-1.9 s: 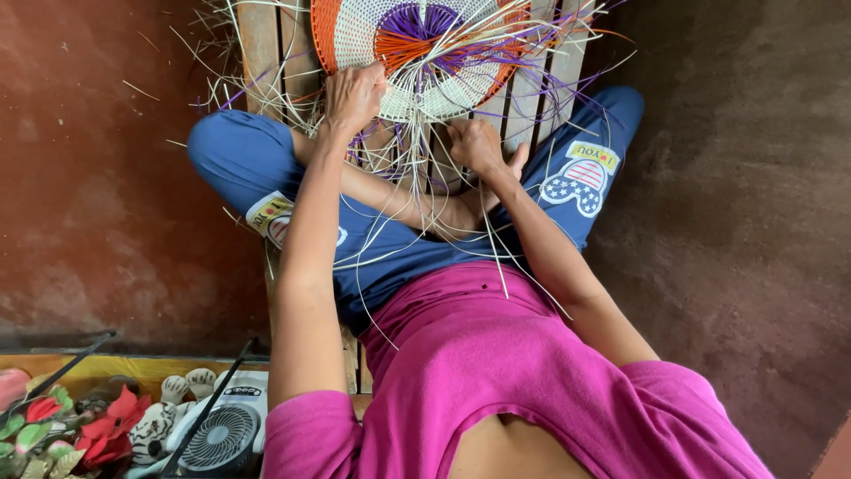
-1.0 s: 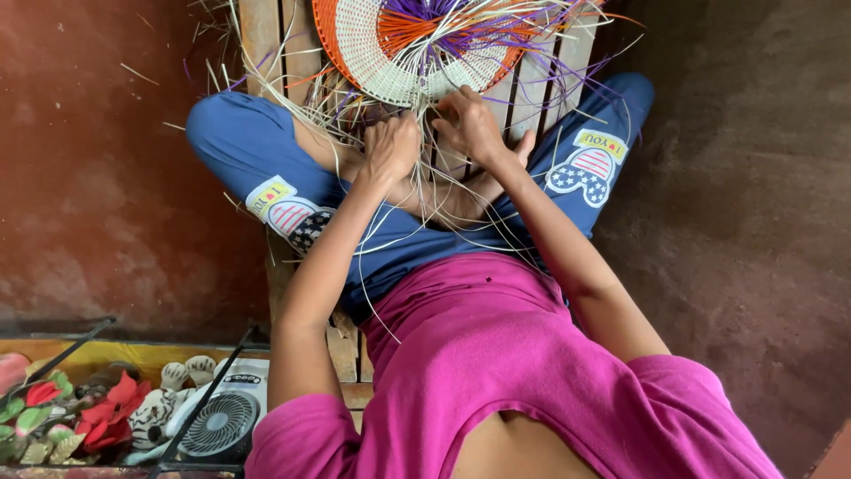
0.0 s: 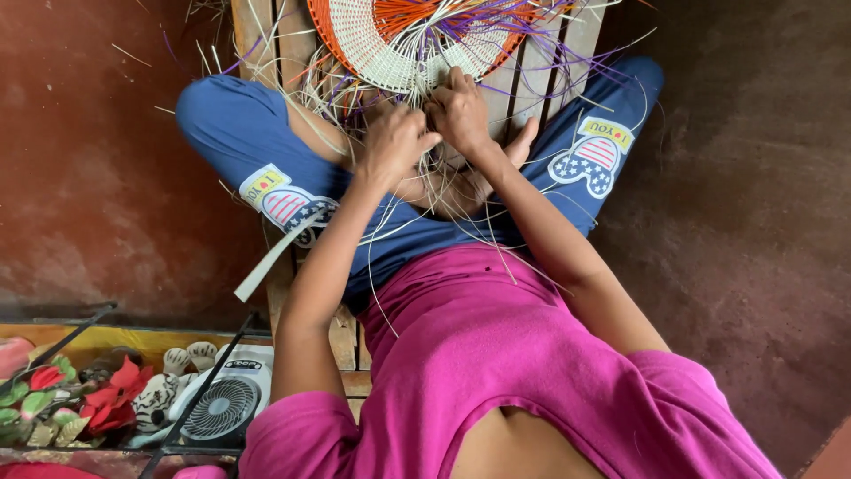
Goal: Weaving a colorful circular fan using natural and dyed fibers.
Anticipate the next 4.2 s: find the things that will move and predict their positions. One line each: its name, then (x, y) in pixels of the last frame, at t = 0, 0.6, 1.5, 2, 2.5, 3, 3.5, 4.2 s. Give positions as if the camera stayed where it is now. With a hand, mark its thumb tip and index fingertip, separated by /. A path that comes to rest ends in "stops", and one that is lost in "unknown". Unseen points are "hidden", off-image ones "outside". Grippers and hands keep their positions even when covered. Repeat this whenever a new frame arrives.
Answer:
left hand: (438, 134)/(418, 134) (399, 97)/(398, 106) (435, 107)/(438, 93) (424, 101)/(413, 110) (413, 85)/(410, 80) (416, 85)/(413, 81) (408, 86)/(412, 98) (393, 87)/(392, 100)
right hand: (429, 103)/(437, 105) (429, 104)/(442, 107) (348, 84)/(370, 88) (431, 99)/(417, 97) (665, 42)/(662, 40) (429, 89)/(434, 88) (436, 96)/(432, 92) (444, 94)/(435, 96)

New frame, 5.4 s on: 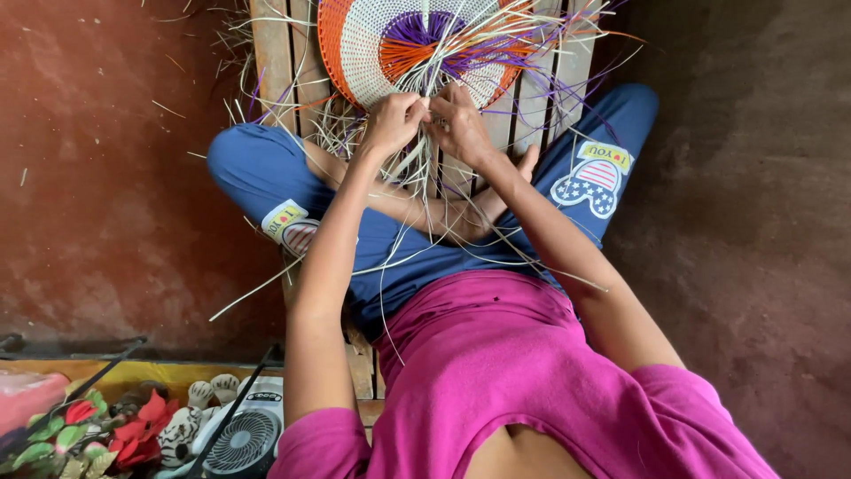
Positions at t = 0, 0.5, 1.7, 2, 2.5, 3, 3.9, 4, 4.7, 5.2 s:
circular woven fan with white, orange and purple fibers: (424, 35) (426, 37) (426, 37) (424, 40) (424, 45) (425, 51) (425, 54) (424, 55) (430, 49) (444, 50)
left hand: (425, 103)/(421, 120) (423, 105)/(422, 109) (426, 116)/(426, 119) (413, 110)/(414, 109) (393, 96)/(387, 106) (427, 168)/(424, 170) (416, 126)/(415, 134) (417, 131)/(415, 137) (417, 135)/(417, 135) (399, 133)/(392, 130)
right hand: (430, 120)/(431, 114) (436, 105)/(434, 104) (448, 104)/(451, 122) (451, 126)/(450, 139) (460, 144)/(468, 154) (445, 135)/(443, 146) (423, 145)/(433, 146) (425, 146)/(433, 145) (459, 133)/(456, 137) (477, 92)/(462, 122)

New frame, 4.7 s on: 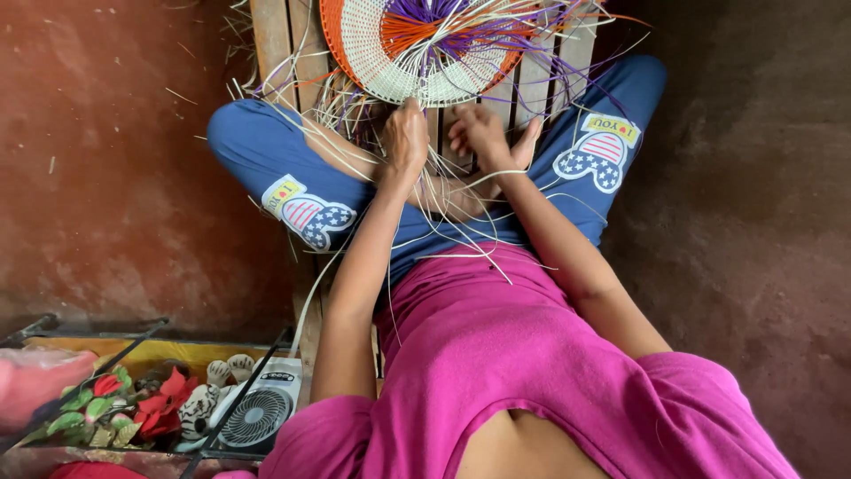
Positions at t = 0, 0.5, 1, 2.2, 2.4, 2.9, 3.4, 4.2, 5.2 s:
circular woven fan with white, orange and purple fibers: (425, 24) (430, 18) (446, 51) (499, 6) (504, 8) (507, 10) (511, 11) (522, 19) (534, 18)
left hand: (415, 113)/(415, 114) (391, 108)/(384, 105) (347, 45)/(318, 54) (395, 10)/outside (402, 15)/outside (409, 16)/outside (414, 24)/(421, 1) (426, 30)/outside (434, 20)/outside
right hand: (456, 109)/(453, 115) (462, 59)/(450, 93) (438, 9)/(435, 39) (475, 32)/(469, 31) (483, 30)/(476, 21) (488, 24)/(482, 21) (486, 39)/(482, 38) (490, 48)/(495, 56) (506, 23)/(505, 20)

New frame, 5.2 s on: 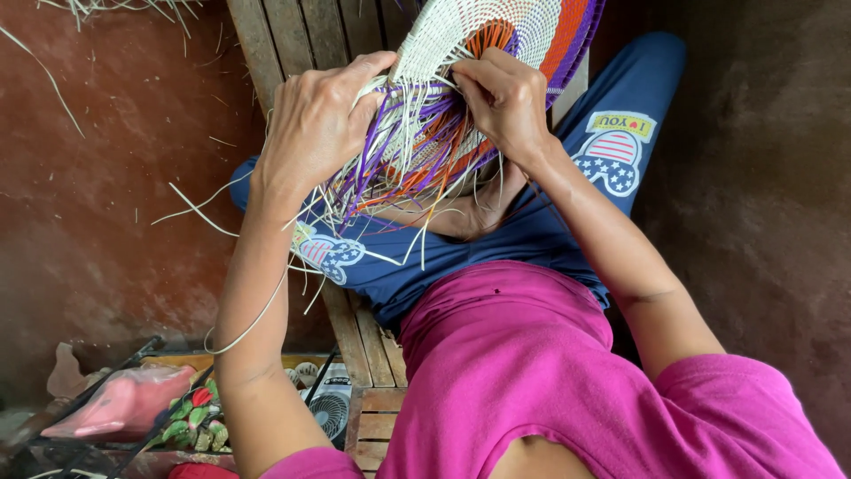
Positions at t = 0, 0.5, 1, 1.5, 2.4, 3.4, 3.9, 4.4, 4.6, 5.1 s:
circular woven fan with white, orange and purple fibers: (481, 67) (489, 63) (478, 61) (448, 27) (440, 73) (458, 69) (455, 68) (460, 70) stops
left hand: (377, 95)/(392, 54) (381, 92)/(399, 51) (374, 97)/(344, 99) (357, 103)/(333, 105) (360, 125)/(358, 62) (369, 118)/(375, 65) (370, 120)/(373, 68) (372, 122)/(377, 75) (369, 121)/(380, 76) (360, 119)/(378, 76)
right hand: (458, 72)/(456, 69) (458, 77)/(470, 90) (497, 74)/(502, 79) (457, 96)/(464, 104) (458, 123)/(476, 139) (435, 83)/(438, 79) (431, 85)/(439, 85) (441, 88)/(447, 94) (444, 93)/(449, 98) (441, 102)/(448, 111)

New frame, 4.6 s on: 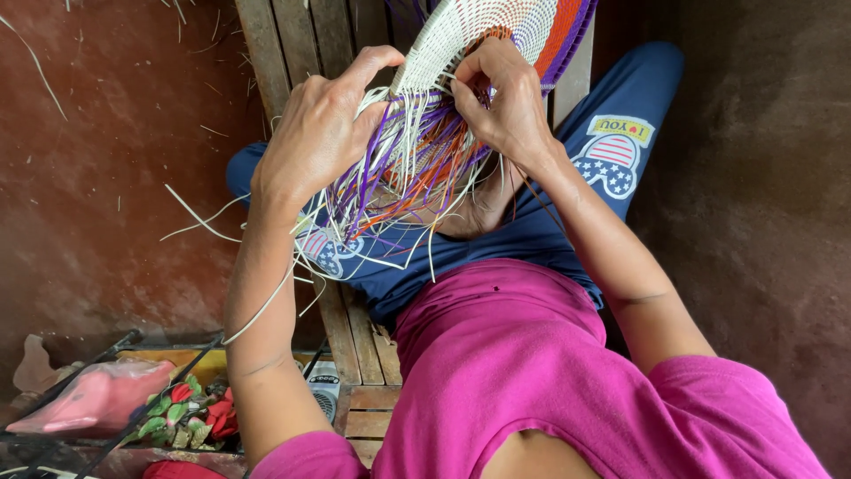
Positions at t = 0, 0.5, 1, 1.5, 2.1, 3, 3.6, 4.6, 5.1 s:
circular woven fan with white, orange and purple fibers: (481, 61) (480, 62) (479, 63) (476, 61) (476, 60) (437, 47) (422, 31) (406, 34) (325, 53)
left hand: (385, 106)/(399, 60) (375, 103)/(398, 59) (370, 103)/(396, 47) (385, 96)/(407, 30) (378, 95)/(410, 27) (343, 85)/(316, 106) (373, 124)/(373, 132) (349, 143)/(361, 142) (259, 116)/(264, 106)
right hand: (459, 83)/(464, 88) (454, 93)/(461, 102) (470, 84)/(472, 102) (460, 79)/(465, 90) (460, 63)/(465, 83) (477, 107)/(457, 122) (402, 69)/(428, 98) (397, 97)/(410, 101) (420, 148)/(430, 141)

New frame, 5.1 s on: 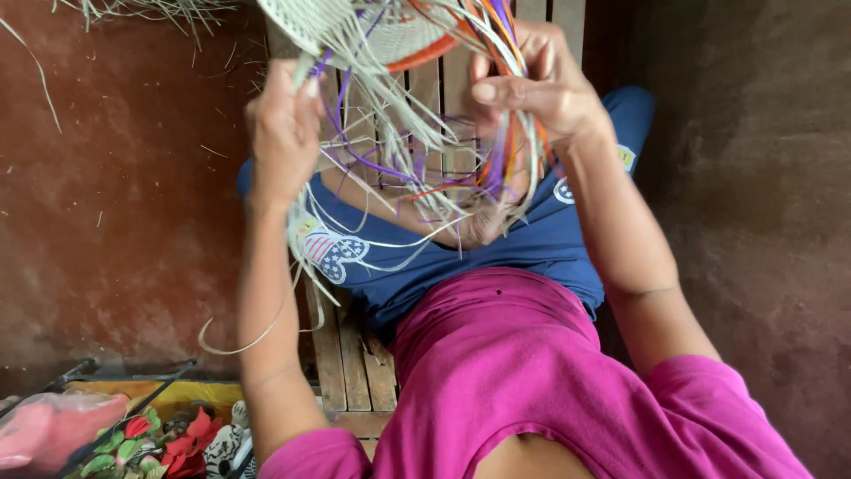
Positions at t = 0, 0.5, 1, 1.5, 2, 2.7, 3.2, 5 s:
circular woven fan with white, orange and purple fibers: (386, 24) (230, 13) (279, 7) (332, 7) (303, 5) (359, 11) (255, 12) (307, 40)
left hand: (304, 91)/(312, 80) (180, 68)/(195, 60) (241, 46)/(256, 54) (272, 43)/(286, 45) (301, 66)/(303, 55) (364, 92)/(360, 80) (286, 74)/(298, 72) (258, 95)/(270, 113)
right hand: (471, 94)/(475, 96) (547, 99)/(500, 45) (468, 154)/(406, 157) (468, 190)/(435, 166) outside (380, 19)/(409, 36) (448, 139)/(437, 134) unknown

